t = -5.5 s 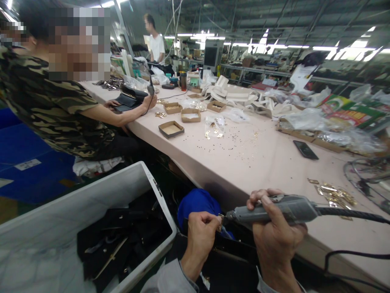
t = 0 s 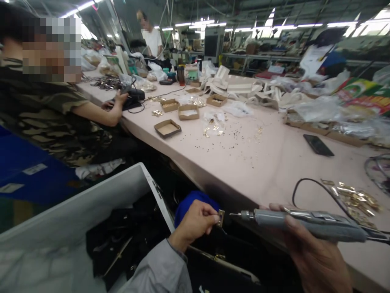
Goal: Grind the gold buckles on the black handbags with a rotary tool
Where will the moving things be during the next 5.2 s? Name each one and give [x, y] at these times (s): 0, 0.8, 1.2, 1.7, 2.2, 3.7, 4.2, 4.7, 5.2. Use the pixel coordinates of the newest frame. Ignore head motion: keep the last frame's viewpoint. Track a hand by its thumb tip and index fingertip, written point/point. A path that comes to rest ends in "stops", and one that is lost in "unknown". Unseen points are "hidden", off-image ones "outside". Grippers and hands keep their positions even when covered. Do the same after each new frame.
grey rotary tool: [305, 225] [273, 236] [273, 238] [274, 238] [273, 237] [270, 218] stops
gold handbag buckle: [221, 217] [214, 218] [215, 218] [216, 217] [216, 217] [215, 224] [215, 225] [216, 227] [216, 223]
left hand: [219, 219]/[218, 223] [214, 222]/[211, 223] [216, 225]/[211, 222] [214, 227]/[212, 221] [214, 227]/[213, 222] [219, 237]/[217, 227] [219, 239]/[217, 228] [219, 240]/[218, 230] [219, 235]/[218, 227]
right hand: [287, 215]/[286, 208] [246, 233]/[250, 217] [245, 236]/[249, 220] [246, 234]/[250, 221] [245, 234]/[249, 221] [251, 211]/[254, 207] [248, 208]/[253, 207] stops

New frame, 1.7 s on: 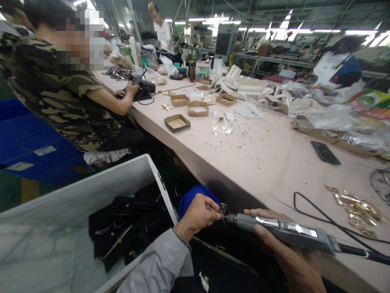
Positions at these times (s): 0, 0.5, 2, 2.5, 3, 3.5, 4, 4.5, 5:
grey rotary tool: [283, 230] [282, 230] [278, 214] [277, 212] [276, 211] [277, 212] [278, 213] [285, 233] [290, 253]
gold handbag buckle: [222, 210] [222, 210] [222, 216] [223, 216] [224, 218] [223, 215] stops
left hand: [221, 219]/[219, 214] [220, 219]/[220, 214] [226, 228]/[223, 219] [227, 229]/[223, 220] [227, 230]/[225, 222] [226, 226]/[224, 220] [227, 228]/[225, 220] stops
right hand: [256, 225]/[258, 215] [256, 225]/[258, 215] [261, 205]/[262, 203] [258, 203]/[261, 203] [258, 203]/[261, 202] [257, 204]/[260, 204] [257, 206]/[261, 204] [255, 222]/[256, 217] [252, 242]/[252, 228]

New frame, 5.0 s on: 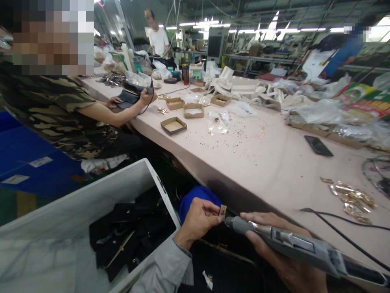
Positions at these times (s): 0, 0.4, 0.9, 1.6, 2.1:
grey rotary tool: [285, 242] [279, 237] [273, 231] [262, 210] [232, 214]
left hand: [226, 222]/[226, 215] [227, 220]/[228, 216] [221, 220]/[222, 221] [222, 217]/[218, 218] [222, 202]/[215, 221]
right hand: [250, 235]/[250, 222] [247, 233]/[247, 217] [246, 239]/[248, 228] [242, 217]/[246, 206] [212, 236]/[212, 226]

